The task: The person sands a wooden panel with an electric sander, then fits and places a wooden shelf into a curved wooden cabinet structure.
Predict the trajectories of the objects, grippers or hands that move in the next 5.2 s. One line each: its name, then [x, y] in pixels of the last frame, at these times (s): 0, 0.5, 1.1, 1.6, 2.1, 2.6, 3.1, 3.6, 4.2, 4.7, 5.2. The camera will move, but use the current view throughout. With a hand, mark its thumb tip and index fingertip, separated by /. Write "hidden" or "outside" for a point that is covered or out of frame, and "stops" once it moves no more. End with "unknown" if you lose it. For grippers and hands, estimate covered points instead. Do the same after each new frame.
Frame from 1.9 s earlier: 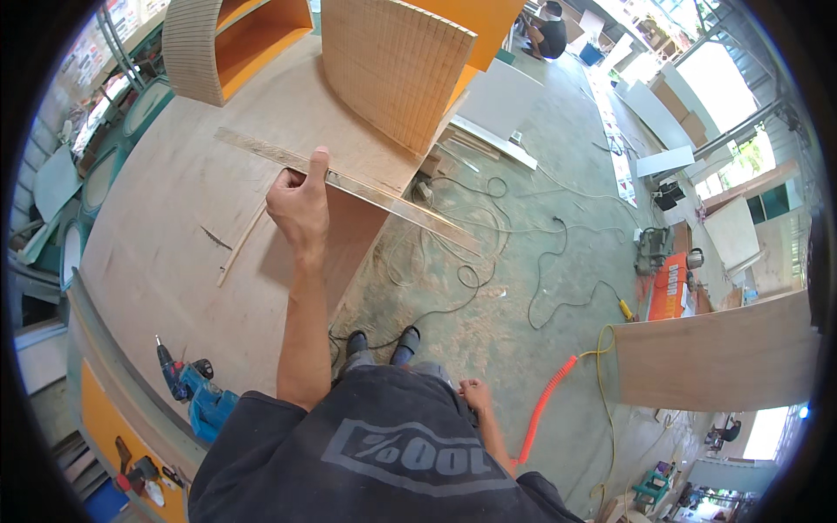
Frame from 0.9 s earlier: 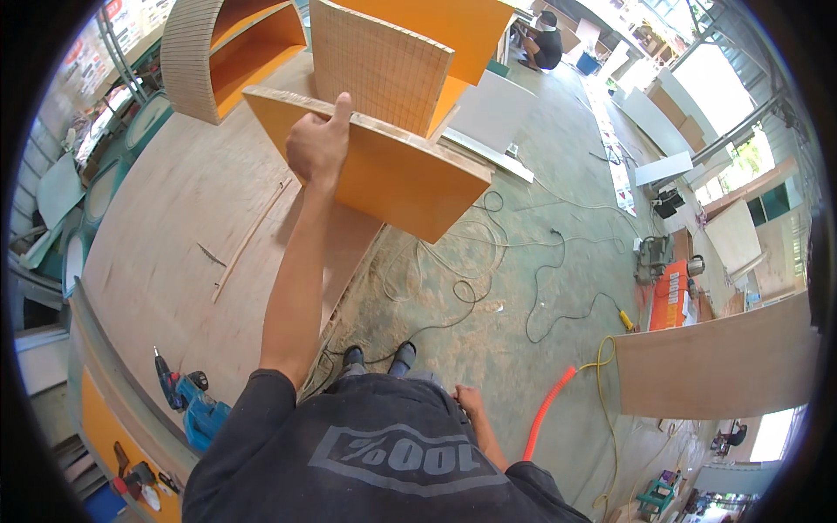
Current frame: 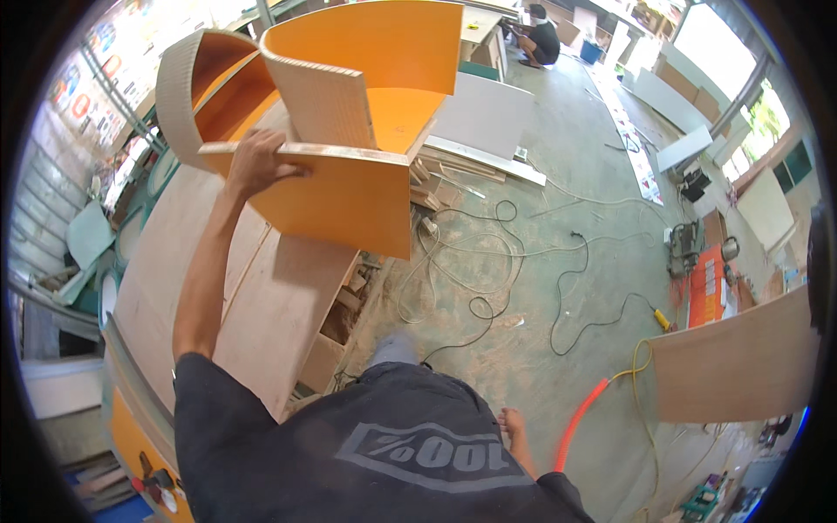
orange wooden shelf panel: [327, 196] [432, 183] [539, 113] [411, 49] [347, 61] [327, 74] [327, 75] [323, 82] [323, 81] [319, 80] [316, 79]
left hand: [306, 173]/[277, 154] [459, 180]/[405, 156] [572, 69]/[543, 47] [424, 12]/[390, 10] [360, 22]/[332, 28] [338, 31]/[312, 42] [335, 32]/[309, 41] [330, 34]/[307, 43] [330, 32]/[312, 35] [355, 16]/[354, 8] [354, 15]/[354, 7]
right hand: [502, 410]/[498, 409] [525, 309]/[537, 300] [616, 208]/[630, 195] [472, 84]/[471, 84] [385, 78]/[394, 81] [363, 77]/[376, 82] [365, 81]/[372, 84] [380, 104]/[373, 96] [381, 112]/[373, 92] [380, 117]/[372, 94] [385, 116]/[378, 100]

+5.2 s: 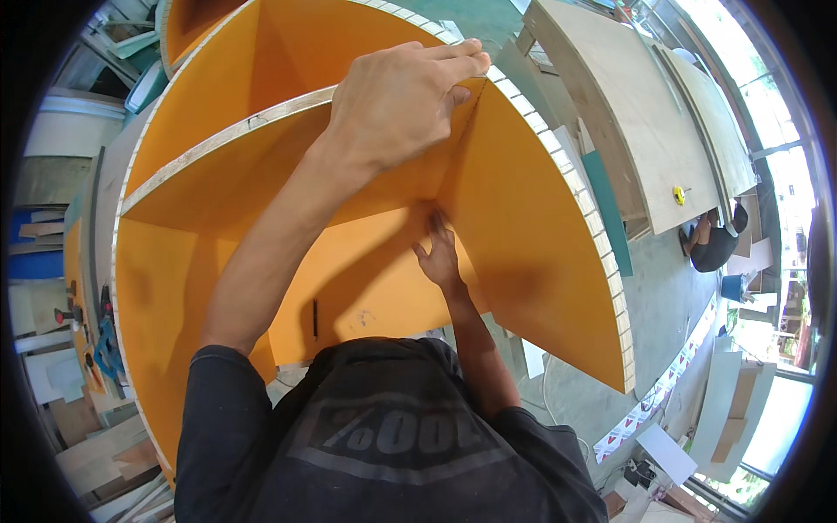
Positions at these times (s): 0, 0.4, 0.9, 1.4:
orange wooden shelf panel: [301, 163] [296, 170] [326, 172] [289, 170]
left hand: [454, 91]/[483, 64] [446, 89]/[474, 68] [411, 102]/[476, 65] [413, 113]/[478, 70]
right hand: [413, 245]/[434, 209] [407, 238]/[431, 200] [402, 238]/[429, 196] [396, 239]/[427, 195]

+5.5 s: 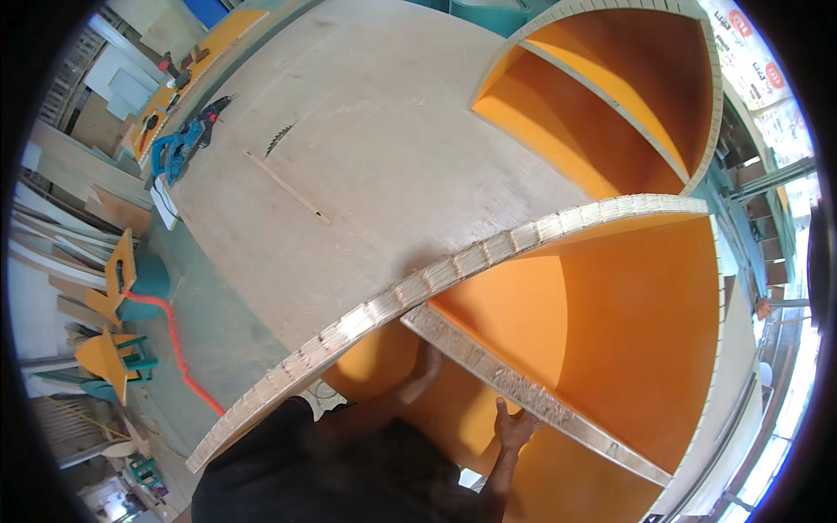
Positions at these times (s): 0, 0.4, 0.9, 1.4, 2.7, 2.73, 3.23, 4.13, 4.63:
orange wooden shelf panel: [517, 399] [545, 347] [519, 312] [509, 351] [564, 370] [563, 371] [554, 374] [533, 335] [526, 333]
right hand: [497, 404]/[538, 390] [497, 396]/[544, 388] [494, 392]/[542, 385] [490, 393]/[542, 385] [482, 378]/[531, 375] [481, 378]/[531, 375] [482, 381]/[531, 375] [489, 385]/[540, 376] [491, 386]/[538, 378]

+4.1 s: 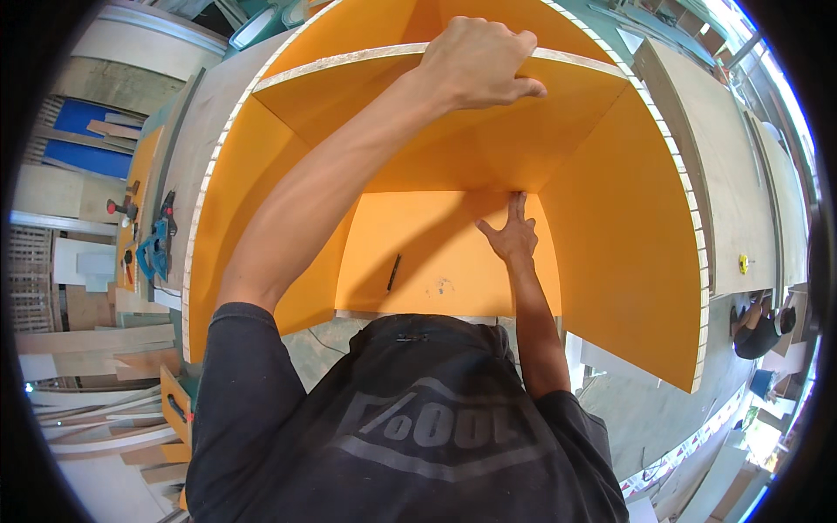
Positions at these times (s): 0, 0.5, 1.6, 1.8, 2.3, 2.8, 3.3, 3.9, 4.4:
orange wooden shelf panel: [438, 128] [434, 132] [438, 115] [434, 116] [372, 122] [437, 125] [439, 120] stops
left hand: [536, 94]/[497, 62] [539, 96]/[506, 66] [296, 96]/[286, 87] [294, 99]/[284, 90] [312, 128]/[297, 112] [401, 214]/[382, 193] stops
right hand: [479, 225]/[519, 191] [481, 225]/[518, 193] [392, 197]/[393, 194] [391, 196]/[392, 193] [409, 61]/[416, 0] [499, 90]/[566, 87] [504, 81]/[568, 77] stops

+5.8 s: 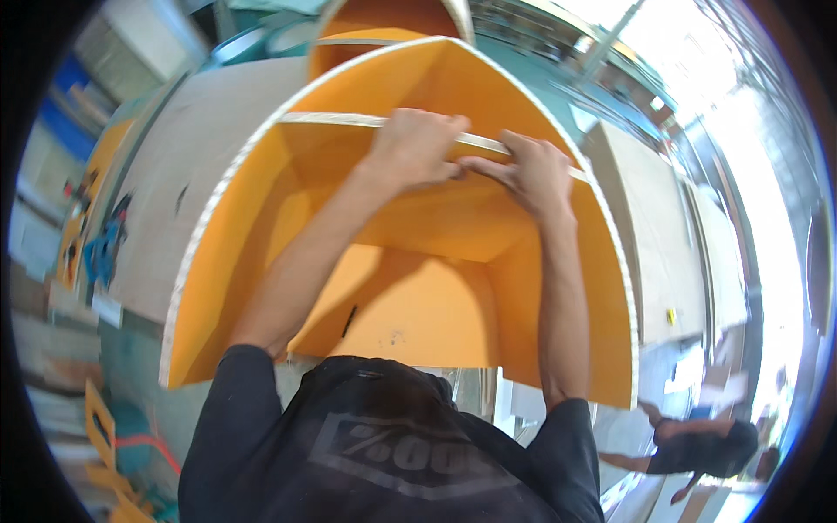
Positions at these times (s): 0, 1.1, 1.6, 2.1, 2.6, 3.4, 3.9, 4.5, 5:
black pen: hidden [356, 311] [478, 271] [463, 282] [471, 269] [469, 335] [469, 333] [470, 333] [470, 319]
left hand: [462, 171]/[446, 139] [454, 169]/[432, 137] [458, 170]/[438, 135] [456, 171]/[435, 134] [464, 173]/[445, 134] [435, 152]/[409, 111] [448, 166]/[427, 127] [460, 171]/[446, 136] [457, 174]/[445, 140]
right hand: [461, 167]/[510, 164] [361, 317]/[358, 312] [477, 270]/[479, 277] [469, 269]/[464, 277] [468, 265]/[469, 271] [470, 340]/[469, 339] [470, 336]/[468, 337] [472, 335]/[470, 335] [470, 312]/[470, 304]

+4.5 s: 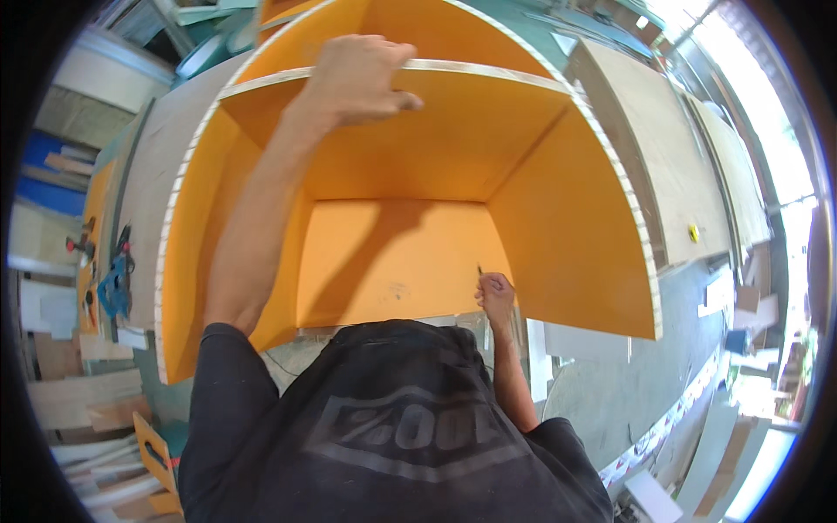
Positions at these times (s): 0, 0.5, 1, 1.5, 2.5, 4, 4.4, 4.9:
orange wooden shelf panel: [396, 137] [391, 141] [391, 144] [394, 144] [397, 138] [403, 116] [406, 119] [391, 143]
black pen: [481, 275] [479, 260] [476, 221] stops
left hand: [414, 101]/[390, 70] [414, 105]/[392, 76] [408, 106]/[382, 77] [408, 103]/[384, 78] [411, 102]/[386, 69] [405, 111]/[378, 83] [416, 110]/[380, 82] [411, 111]/[357, 90]
right hand: [483, 276]/[482, 277] [478, 253]/[477, 244] [464, 220]/[479, 196] [463, 222]/[481, 198] [471, 224]/[484, 198] [461, 226]/[469, 216] [464, 225]/[473, 213] [464, 219]/[479, 197]

